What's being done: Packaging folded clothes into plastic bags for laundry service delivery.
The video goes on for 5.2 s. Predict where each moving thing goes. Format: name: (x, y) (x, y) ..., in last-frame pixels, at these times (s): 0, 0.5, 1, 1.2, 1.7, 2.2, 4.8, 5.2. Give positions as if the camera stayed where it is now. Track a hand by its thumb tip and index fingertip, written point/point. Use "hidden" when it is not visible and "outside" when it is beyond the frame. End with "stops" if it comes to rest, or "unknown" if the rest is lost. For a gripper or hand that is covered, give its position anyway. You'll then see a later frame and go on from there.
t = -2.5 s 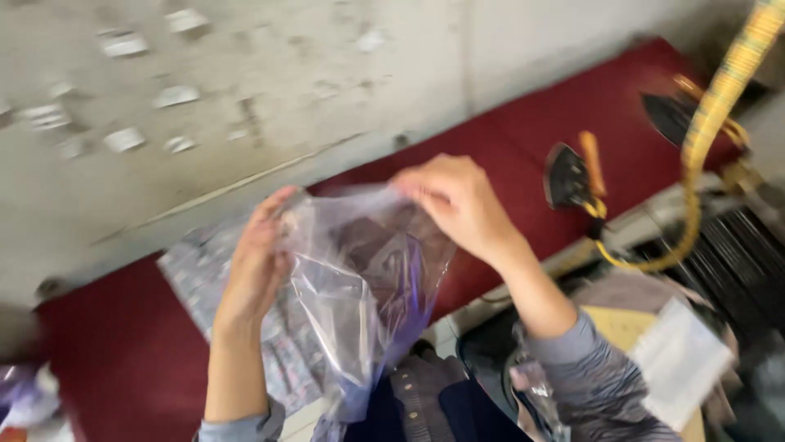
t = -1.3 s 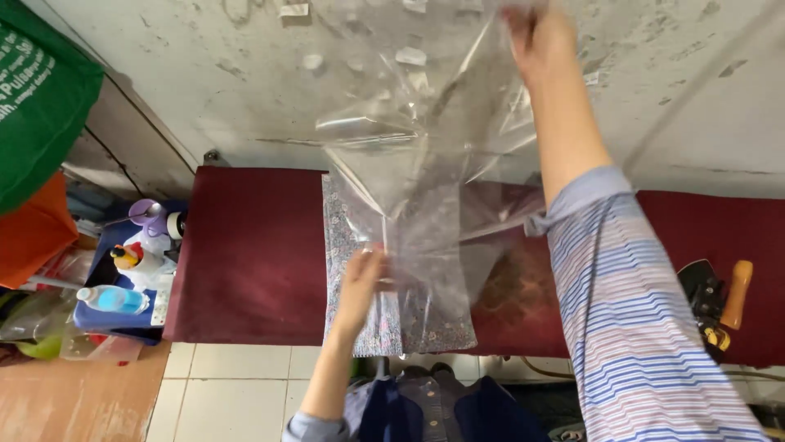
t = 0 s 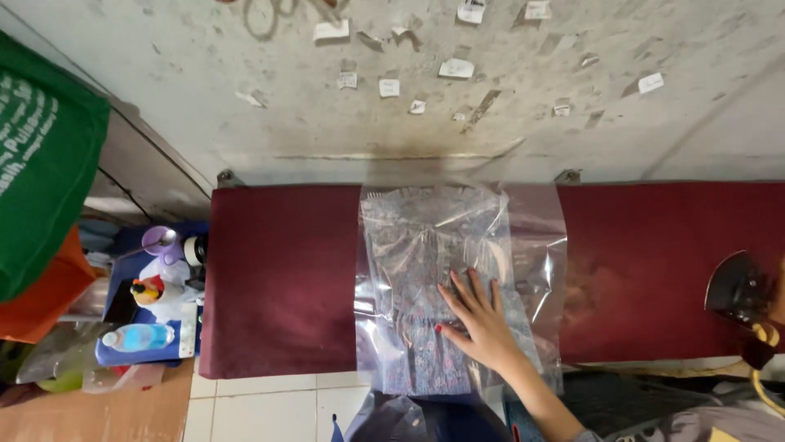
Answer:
clear plastic bag: (460, 289) (460, 273) (443, 284) (450, 281) (471, 252) (472, 237) (504, 20) (413, 167)
right hand: (441, 330)/(443, 287) (461, 369)/(455, 330) (482, 385)/(464, 373) (486, 370)/(477, 359) (489, 328)/(520, 290) (570, 283)/(576, 279) unknown

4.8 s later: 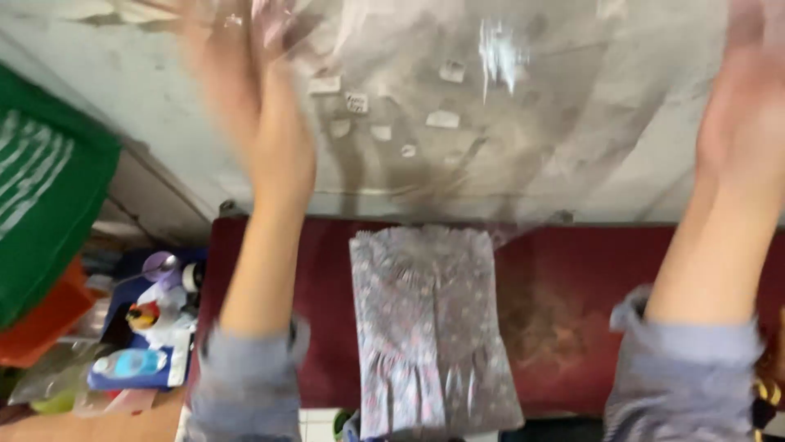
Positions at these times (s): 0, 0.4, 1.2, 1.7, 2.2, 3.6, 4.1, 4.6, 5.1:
clear plastic bag: (491, 98) (417, 215) (433, 256) (427, 266) (425, 273) (414, 273) (415, 280) (417, 268) (420, 268)
stack of folded clothes with floral top: (432, 331) (432, 331) (434, 347) (439, 362) (437, 363) (429, 363) (433, 376) (437, 360) (438, 361)
left hand: (285, 65)/(238, 21) (333, 252)/(333, 238) (361, 299)/(372, 299) (361, 309)/(364, 303) (359, 330)/(358, 324) (355, 331)/(352, 319) (352, 333)/(359, 334) (360, 350)/(358, 341) (358, 313)/(358, 304)

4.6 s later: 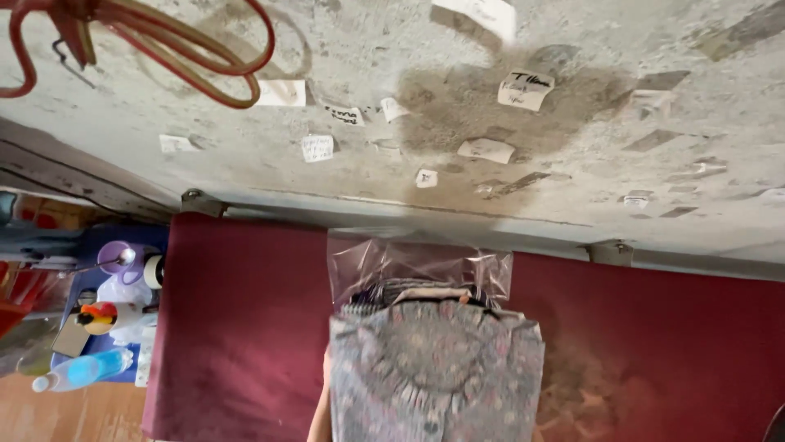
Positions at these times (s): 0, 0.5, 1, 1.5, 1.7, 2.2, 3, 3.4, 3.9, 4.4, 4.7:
clear plastic bag: (420, 262) (423, 259) (421, 255) (418, 259) (421, 258) (418, 255) (413, 256) (404, 266) (408, 259) stops
left hand: (350, 340)/(349, 328) (347, 310)/(348, 298) (357, 303)/(350, 289) (352, 297)/(356, 279) (358, 289)/(359, 277) (357, 274)/(359, 267) (365, 288)/(369, 279) (380, 348)/(380, 333) (401, 299)/(405, 283) (417, 309)/(422, 288) (441, 292)/(436, 285)
right hand: (521, 419)/(518, 418) (517, 339)/(514, 341) (516, 316)/(514, 313) (539, 305)/(537, 285) (381, 371)/(375, 329) (367, 352)/(370, 311) (370, 353)/(371, 312) (385, 356)/(387, 311) (427, 337)/(426, 308) (451, 326)/(449, 309) (471, 299)/(480, 293)

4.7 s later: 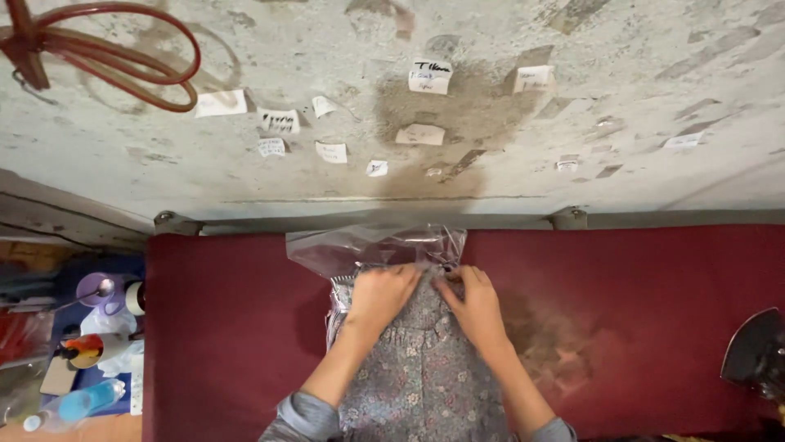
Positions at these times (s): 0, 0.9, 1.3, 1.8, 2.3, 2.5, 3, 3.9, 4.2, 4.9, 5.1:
clear plastic bag: (380, 249) (386, 249) (390, 250) (396, 249) (400, 258) (403, 262) (400, 257) (409, 265) stops
left hand: (415, 279)/(411, 273) (423, 289)/(420, 282) (419, 281)/(417, 276) (420, 284)/(421, 276) (421, 304)/(434, 291) (422, 314)/(439, 304) (427, 304)/(434, 294) (334, 315)/(337, 297) (340, 304)/(338, 291) (336, 296)/(339, 288) (337, 298)/(340, 290)
right hand: (443, 281)/(452, 274) (480, 295)/(475, 282) (481, 285)/(467, 286) (478, 288)/(477, 289) (465, 278)/(471, 280) (477, 276)/(484, 283) (480, 288)/(473, 278) (493, 316)/(492, 301) (387, 349)/(382, 327) (344, 364)/(340, 335) (339, 361)/(346, 321)

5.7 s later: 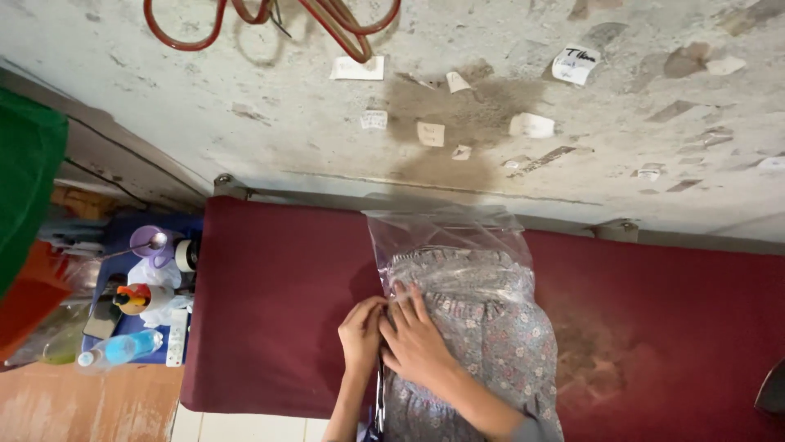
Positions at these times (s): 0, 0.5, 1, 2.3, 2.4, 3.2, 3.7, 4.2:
left hand: (377, 307)/(380, 298) (403, 301)/(405, 288) (400, 316)/(403, 306) (377, 288)/(380, 279) (374, 288)/(379, 281) (427, 302)/(429, 291) (441, 306)/(446, 283) (423, 309)/(420, 290)
right hand: (385, 351)/(389, 312) (418, 351)/(426, 315) (407, 350)/(419, 304) (382, 340)/(398, 301) (384, 342)/(400, 302) (495, 308)/(495, 296) (469, 317)/(482, 292) (486, 314)/(497, 314)

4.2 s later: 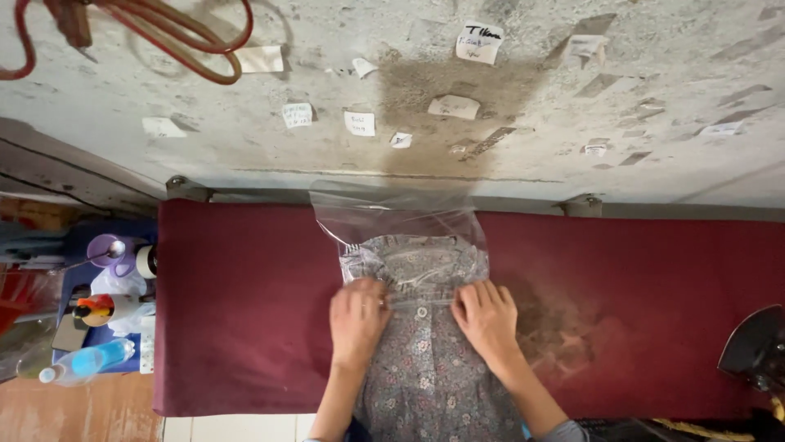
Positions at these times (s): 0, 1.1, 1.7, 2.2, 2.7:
stack of folded clothes with floral top: (426, 341) (426, 341) (420, 332) (421, 324) (424, 324)
left hand: (388, 299)/(381, 280) (344, 292)/(331, 270) (342, 301)/(336, 274) (344, 294)/(342, 274) (353, 292)/(352, 284)
right hand: (454, 298)/(464, 297) (489, 281)/(493, 272) (485, 294)/(483, 280) (484, 280)/(472, 272) (477, 283)/(475, 273)

